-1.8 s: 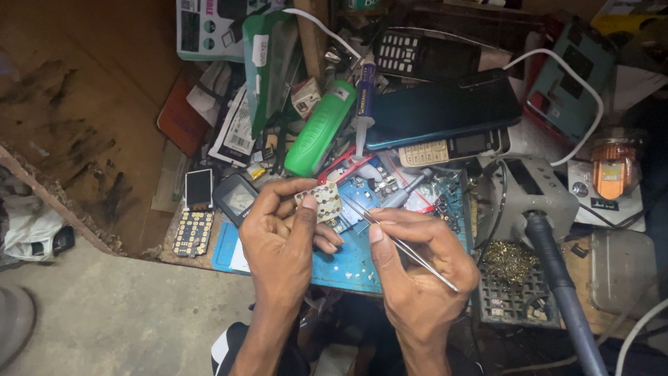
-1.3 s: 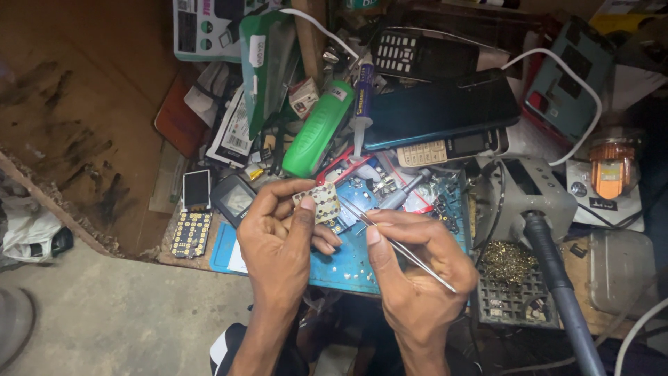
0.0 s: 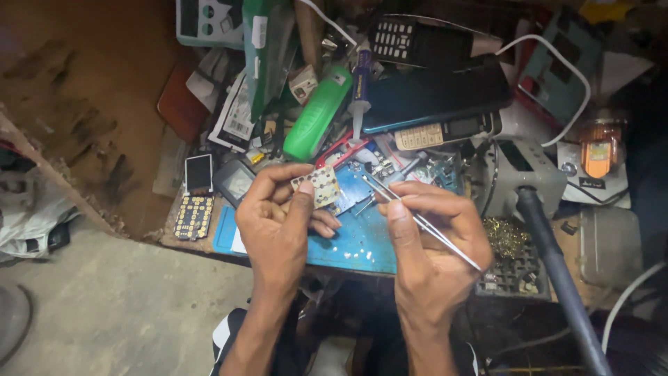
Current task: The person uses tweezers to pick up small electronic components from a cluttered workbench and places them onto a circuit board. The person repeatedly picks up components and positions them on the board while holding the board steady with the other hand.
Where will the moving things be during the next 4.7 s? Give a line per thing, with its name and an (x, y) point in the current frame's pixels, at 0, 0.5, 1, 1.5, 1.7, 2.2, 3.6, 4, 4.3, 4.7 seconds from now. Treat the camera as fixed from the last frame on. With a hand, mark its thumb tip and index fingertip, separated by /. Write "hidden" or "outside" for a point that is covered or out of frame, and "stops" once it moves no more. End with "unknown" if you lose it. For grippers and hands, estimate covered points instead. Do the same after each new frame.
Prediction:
small white keypad contact board: (317, 187) (318, 197) (318, 195) (316, 180) (317, 180) (313, 185) (323, 214) (322, 214) (321, 214) (316, 211)
metal tweezers: (422, 222) (449, 237) (406, 253) (417, 250) (418, 250) (380, 241) (396, 252) (391, 252) (391, 251) (401, 244)
left hand: (308, 183)/(310, 170) (306, 191)/(310, 175) (308, 189)/(310, 175) (304, 174)/(308, 161) (304, 175)/(307, 159) (298, 181)/(301, 163) (314, 211)/(316, 201) (313, 209)/(314, 200) (311, 209)/(313, 201) (304, 206)/(304, 196)
right hand: (395, 206)/(406, 201) (406, 224)/(421, 216) (377, 258)/(379, 249) (381, 253)/(384, 244) (382, 252)/(385, 242) (348, 236)/(352, 228) (373, 258)/(373, 247) (365, 256)/(365, 246) (367, 255)/(367, 246) (373, 244)/(364, 233)

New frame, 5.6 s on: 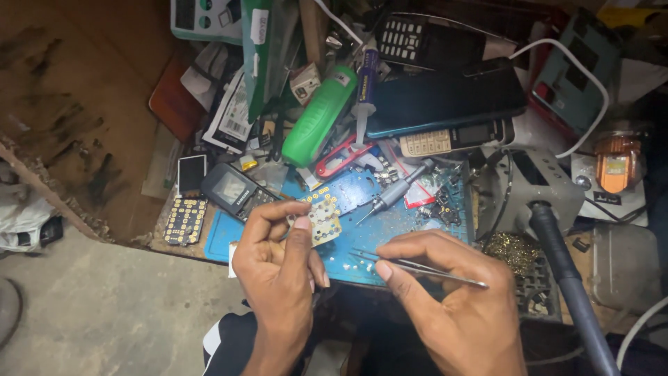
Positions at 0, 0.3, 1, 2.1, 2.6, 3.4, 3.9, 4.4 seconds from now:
metal tweezers: (419, 268) (415, 273) (417, 275) (440, 261) (438, 264) (417, 277) (418, 280) (420, 284)
right hand: (387, 272)/(387, 258) (386, 282)/(387, 271) (387, 285)/(385, 272) (400, 263)/(408, 247) (398, 265)/(396, 249) (383, 283)/(379, 271) (386, 287)/(383, 276) (389, 293)/(387, 281)

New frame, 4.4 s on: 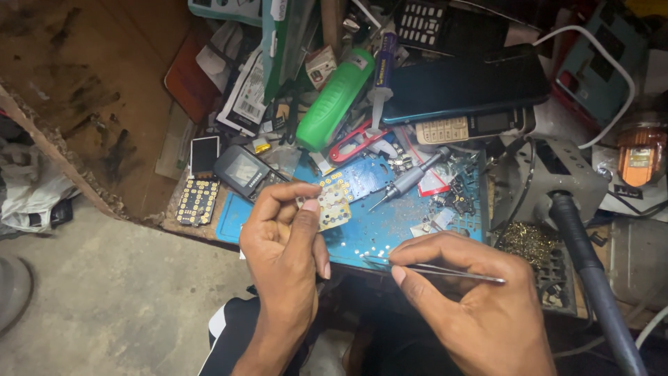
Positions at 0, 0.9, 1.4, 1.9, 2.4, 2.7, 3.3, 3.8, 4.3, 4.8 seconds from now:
small white keypad contact board: (327, 209) (326, 209) (328, 210) (328, 210) (329, 207) (332, 202) (345, 210) (347, 211) stops
metal tweezers: (433, 269) (432, 267) (431, 268) (433, 266) (440, 262) (450, 258) (428, 241) stops
left hand: (312, 201)/(316, 192) (315, 202)/(317, 192) (316, 202)/(317, 193) (316, 201)/(318, 192) (315, 201)/(316, 188) (319, 200)/(316, 180) (335, 205)/(333, 182) (336, 205)/(334, 182) (338, 209)/(331, 180) (345, 214)/(331, 180)
right hand: (401, 277)/(399, 265) (399, 273)/(393, 263) (400, 274)/(393, 263) (399, 270)/(394, 256) (400, 263)/(398, 248) (402, 251)/(406, 238) (398, 227)/(404, 219) stops

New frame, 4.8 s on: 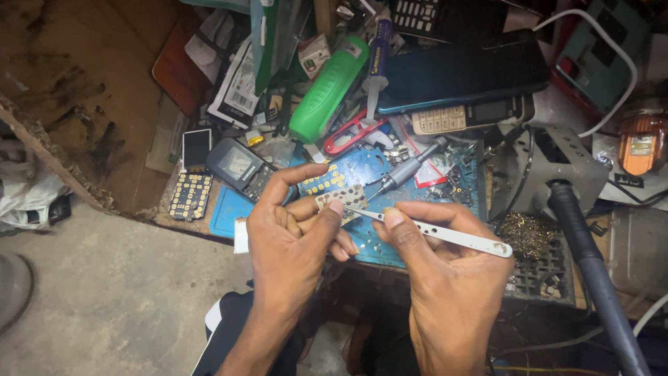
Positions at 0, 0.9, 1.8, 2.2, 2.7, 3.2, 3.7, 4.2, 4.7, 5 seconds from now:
metal tweezers: (428, 230) (428, 228) (429, 232) (470, 239) (462, 245) (454, 257) (449, 255) stops
left hand: (340, 204)/(326, 170) (334, 198)/(321, 168) (329, 195)/(322, 169) (327, 197)/(320, 168) stops
right hand: (394, 216)/(402, 208) (397, 215)/(406, 209) (392, 219)/(402, 211) (425, 215)/(438, 206) (414, 236)/(421, 225) (414, 260)/(418, 246) (412, 257)/(416, 248) (409, 259)/(413, 251) stops

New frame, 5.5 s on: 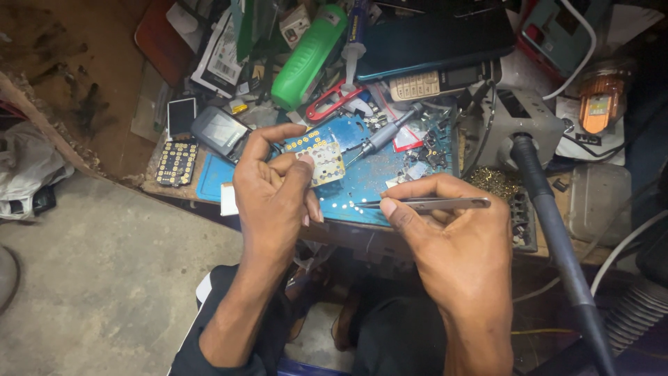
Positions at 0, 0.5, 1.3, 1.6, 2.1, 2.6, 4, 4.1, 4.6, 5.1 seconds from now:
metal tweezers: (423, 204) (420, 204) (414, 202) (415, 202) (414, 197) (400, 188) stops
right hand: (386, 204)/(391, 198) (381, 204)/(388, 197) (379, 202)/(384, 198) (381, 200)/(385, 196) (375, 192)/(383, 185) (367, 175)/(377, 169) (363, 183)/(372, 172) (368, 182)/(377, 172) (361, 183)/(370, 171) (362, 184)/(370, 171)

